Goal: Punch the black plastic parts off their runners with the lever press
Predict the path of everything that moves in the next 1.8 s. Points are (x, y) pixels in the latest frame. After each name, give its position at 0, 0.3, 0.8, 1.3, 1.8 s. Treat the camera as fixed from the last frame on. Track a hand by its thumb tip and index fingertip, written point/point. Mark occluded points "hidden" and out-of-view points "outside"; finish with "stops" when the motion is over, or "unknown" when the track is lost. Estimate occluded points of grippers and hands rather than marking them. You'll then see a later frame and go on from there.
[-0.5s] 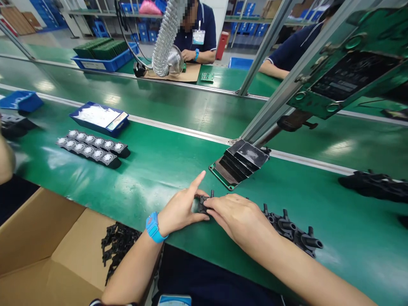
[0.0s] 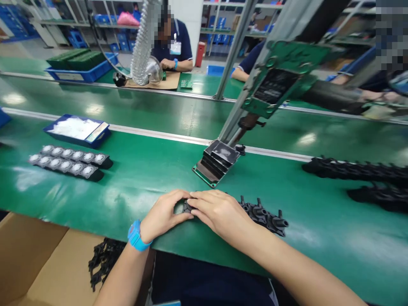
black plastic part with nozzle: (185, 207) (193, 206) (193, 205) (192, 187) (192, 171)
row of black plastic parts: (255, 213) (237, 211) (238, 211) (247, 213) (247, 213)
left hand: (194, 214)/(195, 197) (194, 213)/(195, 196) (196, 213)/(195, 196) (193, 188)/(184, 158) (195, 171)/(178, 144)
right hand: (199, 208)/(195, 204) (298, 226)/(297, 210) (289, 232)/(277, 217) (259, 159)/(257, 151) (239, 117)/(237, 122)

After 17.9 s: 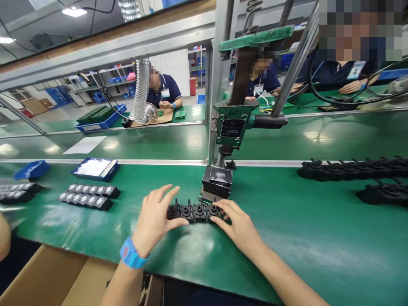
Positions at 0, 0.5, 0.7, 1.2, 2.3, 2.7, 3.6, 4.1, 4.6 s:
row of black plastic parts: (194, 212) (194, 217) (210, 229) (300, 242) outside (399, 231) (399, 231) hidden hidden
left hand: (185, 219)/(178, 189) (167, 218)/(169, 205) (184, 229)/(187, 215) (289, 242)/(281, 221) outside (405, 290)/outside (199, 172)/(207, 168) (202, 175)/(204, 169) (93, 204)/(99, 194)
right hand: (215, 214)/(213, 205) (221, 218)/(219, 207) (256, 230)/(251, 216) (406, 269)/(399, 239) outside outside unknown

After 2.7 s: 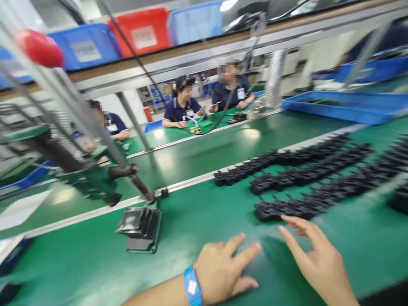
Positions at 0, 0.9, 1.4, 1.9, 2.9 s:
left hand: (254, 279)/(256, 241) (112, 221)/(131, 208) (113, 224)/(128, 211) outside outside

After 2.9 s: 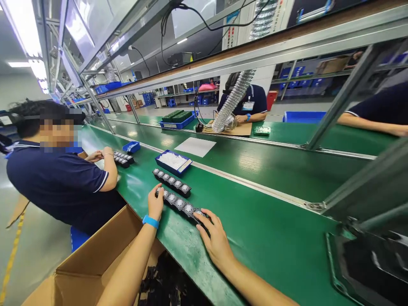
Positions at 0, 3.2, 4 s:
handful of black plastic covers: hidden outside (141, 277)
left hand: (162, 187)/(161, 182) (159, 291)/(181, 302) (127, 258)/(136, 248)
right hand: (200, 224)/(194, 213) (170, 280)/(175, 275) (123, 259)/(127, 249)

